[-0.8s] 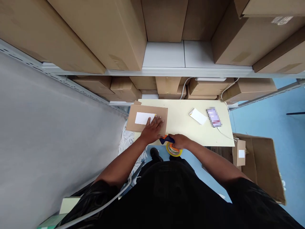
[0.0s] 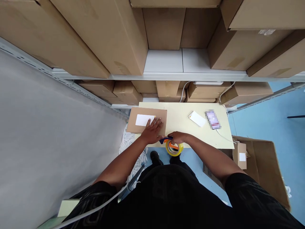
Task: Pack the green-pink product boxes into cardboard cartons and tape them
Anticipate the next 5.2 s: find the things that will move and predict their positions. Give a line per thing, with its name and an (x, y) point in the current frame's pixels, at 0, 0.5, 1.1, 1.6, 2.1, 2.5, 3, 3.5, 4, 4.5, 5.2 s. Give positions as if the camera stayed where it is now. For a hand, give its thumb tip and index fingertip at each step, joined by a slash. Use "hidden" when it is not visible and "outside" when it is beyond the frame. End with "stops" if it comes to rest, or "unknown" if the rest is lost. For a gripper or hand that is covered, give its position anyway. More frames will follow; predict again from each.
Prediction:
flat brown cardboard carton: (147, 121) (147, 122) (147, 121) (146, 121) (148, 122) (151, 122) (160, 122) (160, 122) (159, 121) (153, 120) (153, 120)
blue tape dispenser with yellow roll: (173, 146) (177, 152) (189, 139) (180, 74) (179, 60) (179, 57) stops
white adhesive label: (197, 119) (197, 119) (197, 119) (197, 119) (197, 119) (197, 119) (197, 119) (197, 119) (197, 119) (197, 119) (194, 113)
left hand: (163, 137)/(163, 122) (164, 137)/(163, 122) (164, 135)/(163, 122) (163, 135)/(162, 122) (161, 134)/(160, 122) (129, 128)/(132, 125) (140, 132)/(145, 129) (138, 129)/(141, 122) (141, 130)/(143, 123) (187, 134)/(186, 134) (201, 122)/(199, 121)
right hand: (173, 145)/(169, 142) (178, 151)/(170, 146) (193, 140)/(188, 132) (185, 75)/(186, 72) (180, 74)/(183, 70) (166, 133)/(166, 133) (182, 131)/(175, 132) (182, 123)/(177, 126) (183, 131)/(180, 134) (192, 138)/(190, 140) (209, 142)/(206, 144)

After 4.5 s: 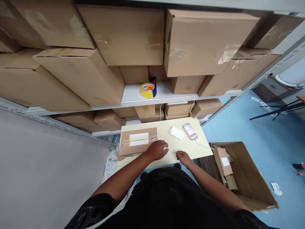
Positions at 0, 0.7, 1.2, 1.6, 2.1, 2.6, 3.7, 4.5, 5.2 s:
white adhesive label: (177, 133) (173, 129) (175, 129) (172, 126) (159, 120) (168, 119) (143, 139) (149, 137) (144, 139)
left hand: (168, 150)/(168, 149) (182, 136)/(181, 135) (181, 133)/(180, 136) (169, 123)/(168, 125) (160, 122)/(159, 122) (164, 127)/(164, 130) (130, 162)/(132, 165) (136, 155)/(136, 158) (137, 154)/(137, 156)
right hand: (176, 152)/(175, 155) (192, 154)/(191, 156) (189, 148)/(188, 149) (177, 134)/(176, 128) (174, 133)/(174, 126) (165, 127)/(163, 129) (134, 156)/(135, 157) (141, 150)/(142, 151) (141, 150)/(143, 148)

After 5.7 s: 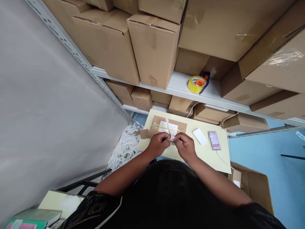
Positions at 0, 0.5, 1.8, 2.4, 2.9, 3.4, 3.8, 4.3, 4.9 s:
flat brown cardboard carton: (166, 128) (166, 128) (166, 128) (166, 128) (166, 128) (166, 131) (173, 127) (216, 139) (295, 197)
white adhesive label: (169, 128) (167, 133) (169, 131) (168, 129) (167, 128) (166, 129) (173, 125) (218, 139) (303, 198)
label backing paper: (168, 132) (136, 136) hidden hidden hidden hidden hidden hidden hidden
left hand: (169, 141)/(167, 143) (129, 142)/(128, 145) (161, 132)/(160, 135) (162, 126)/(161, 130) (160, 125)/(157, 126) unknown
right hand: (176, 138)/(175, 142) (180, 132)/(178, 134) (176, 135)/(176, 137) (178, 131)/(178, 135) (175, 131)/(175, 133) (181, 134)/(181, 134) (193, 133)/(191, 132) (241, 157)/(233, 152) outside

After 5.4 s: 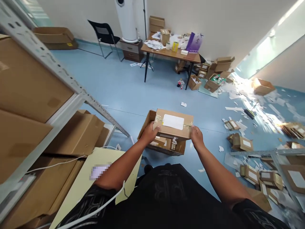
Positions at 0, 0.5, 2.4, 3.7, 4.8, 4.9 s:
flat brown cardboard carton: (173, 123) (173, 130) stops
left hand: (159, 126)/(158, 123) (162, 127)/(162, 129) outside unknown
right hand: (193, 125)/(188, 128) (192, 126)/(190, 128) outside outside unknown

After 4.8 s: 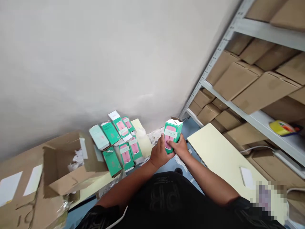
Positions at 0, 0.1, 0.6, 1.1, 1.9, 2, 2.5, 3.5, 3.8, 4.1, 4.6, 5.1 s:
green-pink product box: (172, 134) (185, 137) (227, 148) (233, 152) (229, 146) (228, 147) (236, 151) (240, 151) (239, 151) (239, 151) (237, 148) (239, 149)
left hand: (173, 152)/(163, 133) (183, 154)/(175, 134) (216, 154)/(213, 149) (226, 162)/(224, 147) (222, 151)/(231, 144) (221, 148)/(232, 145) (234, 157)/(234, 146) (231, 148)/(236, 152) (233, 151)/(239, 152) (234, 150)/(241, 152) (234, 149)/(235, 147) (230, 143)/(233, 142)
right hand: (168, 141)/(174, 134) (180, 141)/(185, 136) (220, 151)/(224, 149) (228, 151)/(224, 152) (227, 151)/(216, 150) (227, 153)/(218, 154) (224, 157)/(231, 153) (230, 159)/(236, 153) (226, 156)/(232, 150) (226, 154)/(230, 150) (231, 151)/(233, 151) (233, 150)/(234, 152)

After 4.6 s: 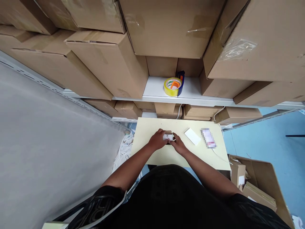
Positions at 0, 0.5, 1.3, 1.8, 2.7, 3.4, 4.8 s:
green-pink product box: (169, 137) (170, 137) (172, 136) (173, 138) (169, 154) stops
white cylindrical device: hidden (170, 139) (171, 139) (172, 137) (167, 139) (171, 130) (158, 148)
left hand: (168, 139)/(169, 133) (162, 138)/(163, 132) (171, 143)/(168, 137) (172, 143)/(170, 135) (158, 125)/(158, 116) (177, 135)/(170, 128) (159, 151)/(158, 139)
right hand: (169, 140)/(172, 133) (169, 138)/(173, 134) (174, 146)/(177, 131) (171, 144)/(171, 132) (177, 143)/(170, 140) (173, 146)/(175, 134) (158, 162)/(158, 151)

